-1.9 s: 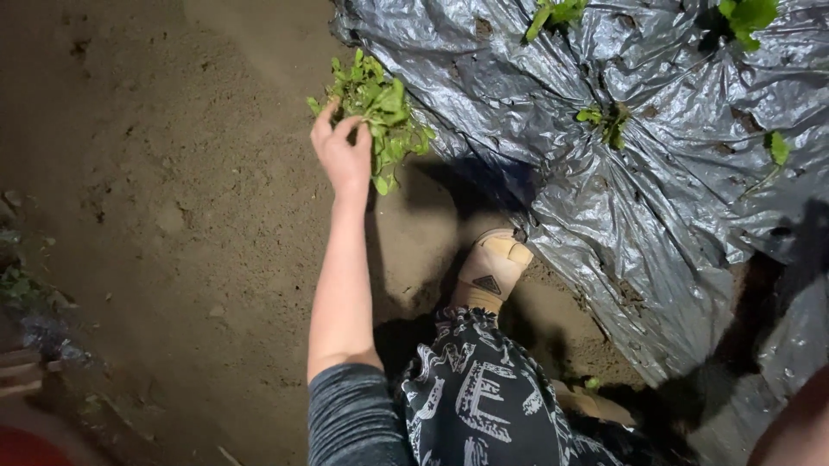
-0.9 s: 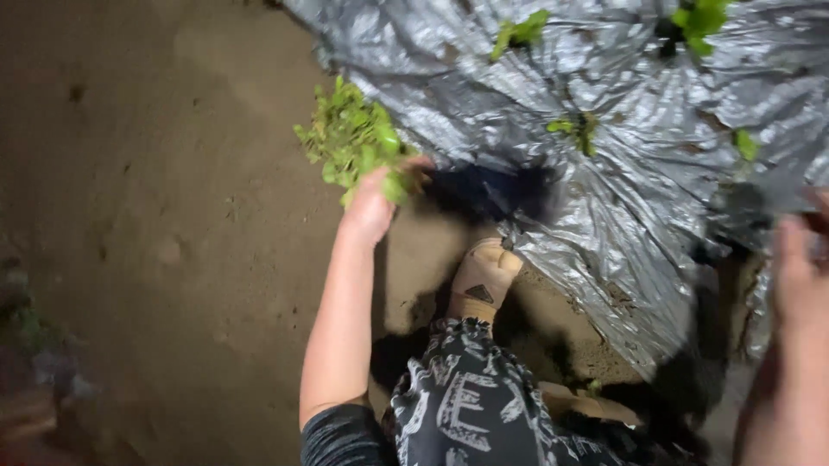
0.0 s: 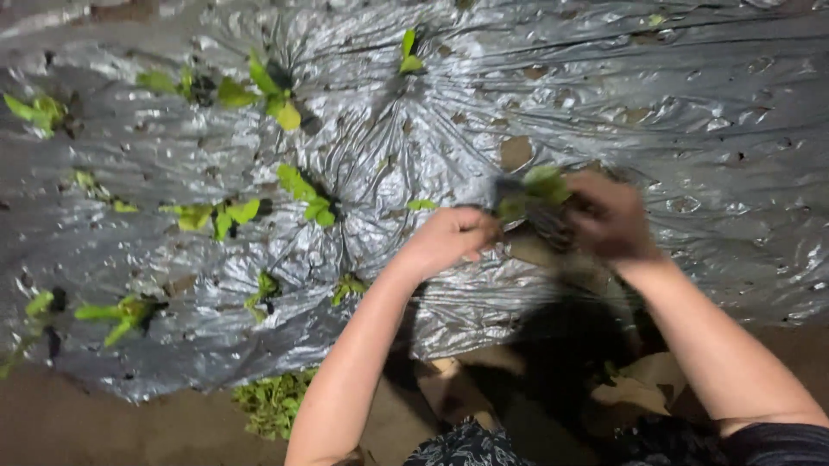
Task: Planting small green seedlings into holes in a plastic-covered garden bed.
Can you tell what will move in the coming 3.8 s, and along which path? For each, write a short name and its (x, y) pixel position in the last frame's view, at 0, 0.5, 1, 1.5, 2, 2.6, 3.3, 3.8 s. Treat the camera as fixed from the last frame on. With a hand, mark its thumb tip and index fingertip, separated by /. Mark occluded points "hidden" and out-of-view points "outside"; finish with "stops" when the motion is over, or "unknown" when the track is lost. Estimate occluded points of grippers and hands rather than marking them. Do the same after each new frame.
small green seedling: (536, 190) (585, 17) (522, 23) (516, 31) (539, 24) (502, 49) (509, 43) (518, 46)
left hand: (495, 231)/(499, 234) (506, 84)/(512, 47) (506, 87)/(506, 56) (507, 84)/(502, 83) (496, 84)/(504, 48) (502, 103)/(505, 73) (493, 97)/(499, 56) (507, 87)/(504, 60)
right hand: (555, 207)/(556, 192) (569, 37)/(570, 27) (511, 44)/(534, 25) (521, 42)/(538, 31) (539, 36)/(548, 31) (522, 52)/(522, 48) (527, 40)/(531, 28) (527, 56)/(536, 32)

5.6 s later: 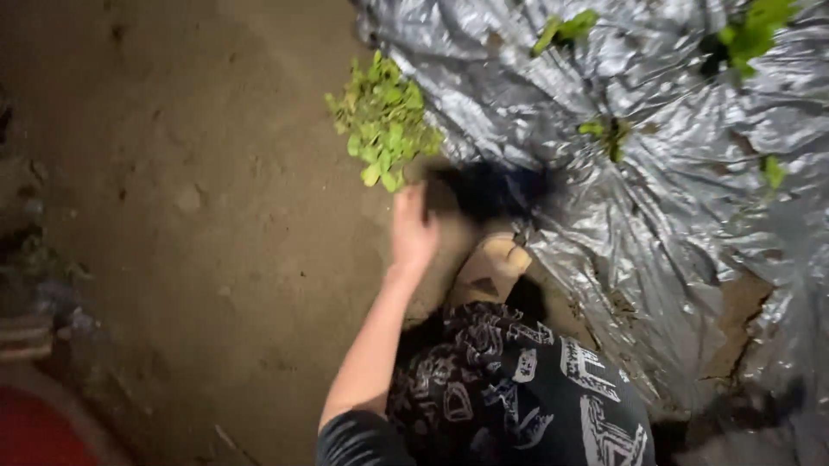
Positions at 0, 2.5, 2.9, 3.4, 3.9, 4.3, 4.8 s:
small green seedling: hidden (670, 243) outside outside outside outside outside
left hand: (432, 216)/(424, 184) (699, 237)/(697, 227) outside outside (802, 291)/outside (812, 288)/outside (782, 286)/(823, 260)

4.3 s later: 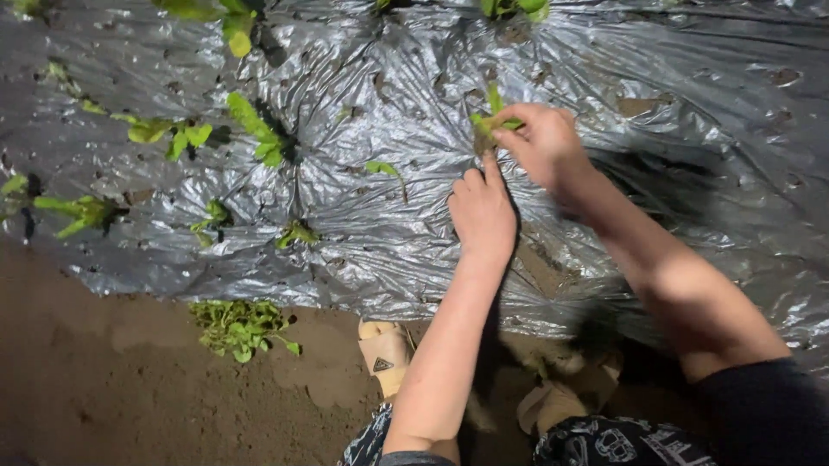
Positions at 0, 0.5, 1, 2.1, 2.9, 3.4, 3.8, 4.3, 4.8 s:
small green seedling: (491, 120) (519, 111) (487, 123) (388, 136) (393, 122) (407, 122) (382, 146) (376, 156) (390, 159)
left hand: (491, 179)/(488, 154) (497, 186)/(490, 150) (369, 201)/(359, 183) (391, 190)/(388, 168) (392, 184)/(391, 185) (392, 182)/(390, 162) (379, 197)/(382, 190) (365, 192)/(363, 178) (371, 192)/(367, 174)
right hand: (493, 138)/(491, 123) (518, 123)/(519, 111) (491, 137)/(485, 123) (392, 165)/(388, 146) (394, 151)/(402, 149) (405, 146)/(405, 144) (392, 164)/(390, 166) (394, 167)/(400, 179) (408, 172)/(407, 150)

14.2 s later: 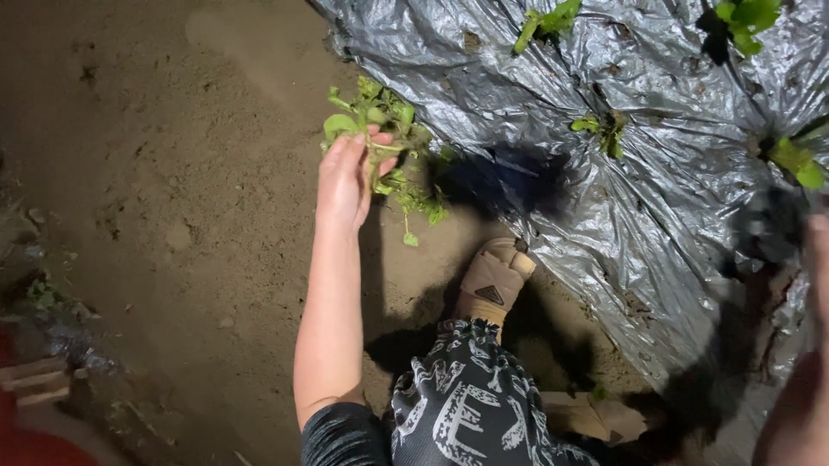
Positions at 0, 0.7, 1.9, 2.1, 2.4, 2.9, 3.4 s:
leafy pale green seedling: (363, 129) (572, 177) outside outside outside outside outside
left hand: (360, 137)/(381, 133) (555, 212)/(557, 189) unknown
right hand: (817, 221)/(806, 215) (588, 225)/(595, 250) outside outside outside outside outside

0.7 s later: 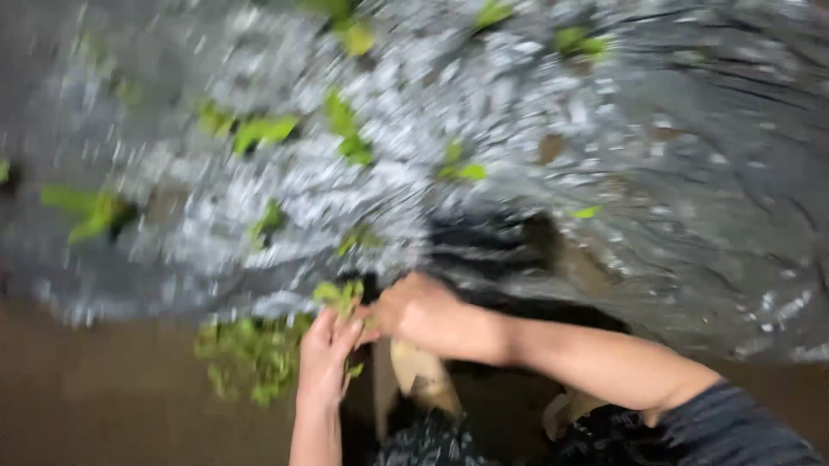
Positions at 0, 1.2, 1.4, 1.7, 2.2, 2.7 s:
leafy pale green seedling: (341, 299) (775, 153) (813, 170) (783, 178) (709, 197) (666, 197)
right hand: (364, 324)/(389, 330) (732, 198)/(724, 184) (763, 193)/(766, 175) (734, 203)/(746, 194) (672, 227)/(667, 220) (658, 227)/(641, 221)

